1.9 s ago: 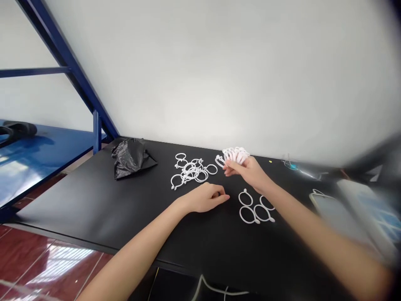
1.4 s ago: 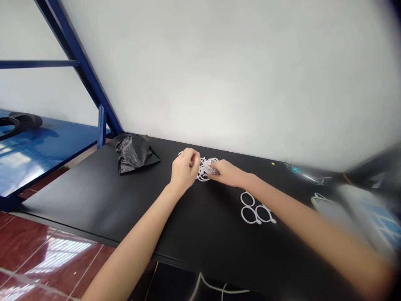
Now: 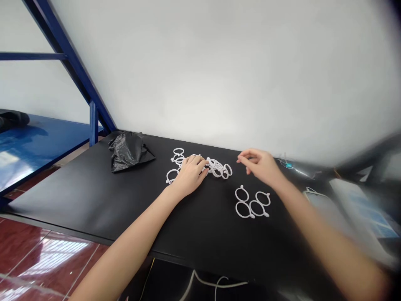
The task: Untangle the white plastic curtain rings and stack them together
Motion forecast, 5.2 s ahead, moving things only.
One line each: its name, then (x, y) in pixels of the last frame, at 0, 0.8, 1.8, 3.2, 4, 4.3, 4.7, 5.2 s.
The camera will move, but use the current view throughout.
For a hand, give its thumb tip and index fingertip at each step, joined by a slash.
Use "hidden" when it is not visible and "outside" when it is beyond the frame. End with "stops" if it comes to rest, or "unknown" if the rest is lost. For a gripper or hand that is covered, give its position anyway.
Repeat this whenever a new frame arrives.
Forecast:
small stack of white curtain rings: (252, 202) (247, 205) (238, 192) (230, 185) (232, 178) (250, 196) (250, 197) (249, 194)
left hand: (207, 168)/(210, 165) (240, 212)/(238, 206) (223, 191)/(225, 180) (229, 180)/(228, 182) (237, 193)/(236, 206) (250, 231)/(248, 234) (257, 227)/(254, 239) (236, 189)/(228, 214)
right hand: (238, 158)/(239, 161) (245, 198)/(244, 199) (243, 191)/(243, 183) (234, 191)/(235, 191) (237, 192)/(227, 201) (231, 206)/(222, 195) (232, 197)/(225, 193) (235, 205)/(236, 197)

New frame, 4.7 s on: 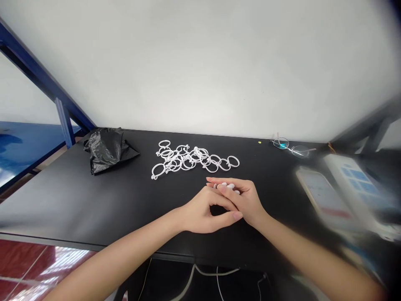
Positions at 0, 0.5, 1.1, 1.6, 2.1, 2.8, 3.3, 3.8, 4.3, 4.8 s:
small stack of white curtain rings: (227, 187) (225, 184) (219, 194) (219, 194) (218, 201) (217, 193) (221, 194) (221, 196) (219, 202) (220, 201)
left hand: (243, 216)/(242, 227) (219, 178)/(211, 205) (221, 178)/(211, 182) (224, 178)/(214, 179) (226, 183)/(217, 183) (224, 176)/(219, 176) (221, 178)/(212, 195) (223, 177)/(225, 204) (219, 203)/(220, 213) (217, 196)/(221, 208)
right hand: (217, 186)/(210, 183) (221, 194)/(223, 186) (230, 201)/(216, 206) (214, 193)/(212, 201) (218, 199)/(214, 211) (214, 200)/(213, 205) (216, 204)/(222, 208) (219, 193)/(221, 203) (223, 200)/(222, 209) (228, 187)/(222, 207)

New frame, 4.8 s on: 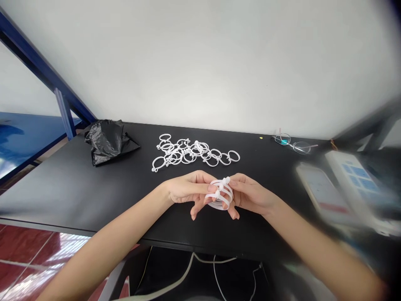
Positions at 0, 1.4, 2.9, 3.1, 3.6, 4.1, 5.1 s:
pile of white curtain rings: (179, 152) (179, 152) (179, 152) (179, 152) (179, 152) (187, 152) (217, 161)
small stack of white curtain rings: (221, 193) (221, 188) (228, 186) (235, 183) (242, 145) (200, 152) hidden
left hand: (218, 188)/(221, 200) (222, 177)/(222, 192) (224, 178)/(223, 193) (221, 180)/(216, 193) (211, 151)/(209, 153) (178, 143)/(174, 133) (218, 166)/(217, 152)
right hand: (228, 180)/(222, 199) (224, 174)/(221, 191) (233, 167)/(237, 196) (244, 163)/(247, 196) (248, 143)/(241, 153) (199, 159)/(200, 153) (220, 169)/(220, 154)

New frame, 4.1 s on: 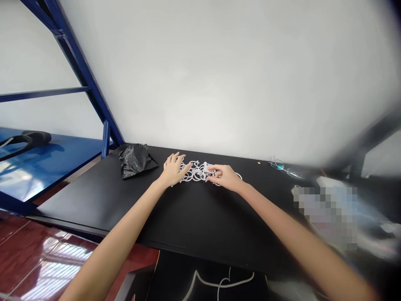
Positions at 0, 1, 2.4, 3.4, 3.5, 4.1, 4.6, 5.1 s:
pile of white curtain rings: (197, 171) (221, 181) stops
white curtain ring: hidden hidden (229, 180) (225, 177) (222, 176) (205, 172) (186, 165) (186, 167)
left hand: (190, 164)/(186, 156) (222, 184)/(221, 173) (231, 196)/(232, 177) (227, 193)/(229, 180) (224, 189)/(228, 177) (214, 177)/(207, 175) (191, 167)/(189, 167) (205, 187)/(210, 179)
right hand: (207, 178)/(207, 173) (224, 187)/(223, 175) (228, 181)/(232, 181) (227, 194)/(225, 190) (226, 194)/(223, 191) (228, 190)/(227, 178) (232, 187)/(226, 183) (234, 185)/(228, 183)

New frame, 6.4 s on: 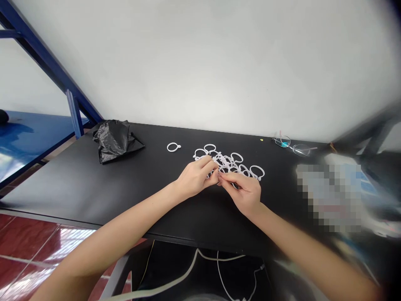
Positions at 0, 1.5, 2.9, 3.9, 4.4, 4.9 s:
white curtain ring: (217, 176) (196, 171) (162, 164) stops
white curtain ring: hidden hidden (217, 178) (179, 153) (178, 156) (176, 162)
white curtain ring: hidden hidden hidden hidden (197, 167) (213, 167)
left hand: (219, 170)/(216, 175) (201, 173)/(198, 168) (215, 178)/(214, 180) (188, 155)/(181, 154) (195, 168)/(200, 169) (214, 159)/(210, 167)
right hand: (221, 178)/(217, 179) (218, 181)/(217, 173) (218, 181)/(217, 181) (225, 169)/(224, 166) (228, 167)/(224, 167) (220, 176)/(220, 169)

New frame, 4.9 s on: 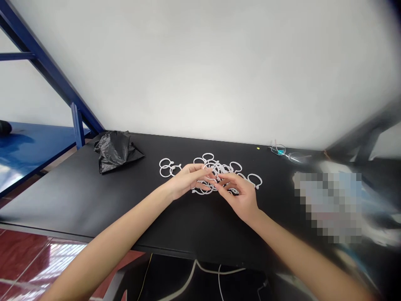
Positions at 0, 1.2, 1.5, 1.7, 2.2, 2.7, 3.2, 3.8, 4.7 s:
white curtain ring: (210, 177) (179, 156) (175, 161) (173, 162) (169, 163) stops
white curtain ring: (198, 162) (198, 162) (198, 162) (198, 162) (199, 164) (210, 174) (213, 177) (221, 180) (215, 179)
left hand: (212, 168)/(208, 176) (188, 153)/(182, 157) (184, 159)/(180, 162) (179, 160)/(178, 163) (199, 171)/(201, 172) (215, 177)/(210, 176) (215, 170)/(217, 179) (224, 189)/(223, 174) (223, 187)/(219, 177)
right hand: (217, 184)/(217, 178) (223, 178)/(220, 172) (221, 179)/(218, 177) (222, 180)/(218, 178) (221, 179)/(218, 179) (216, 188)/(216, 176) (222, 182)/(217, 177) stops

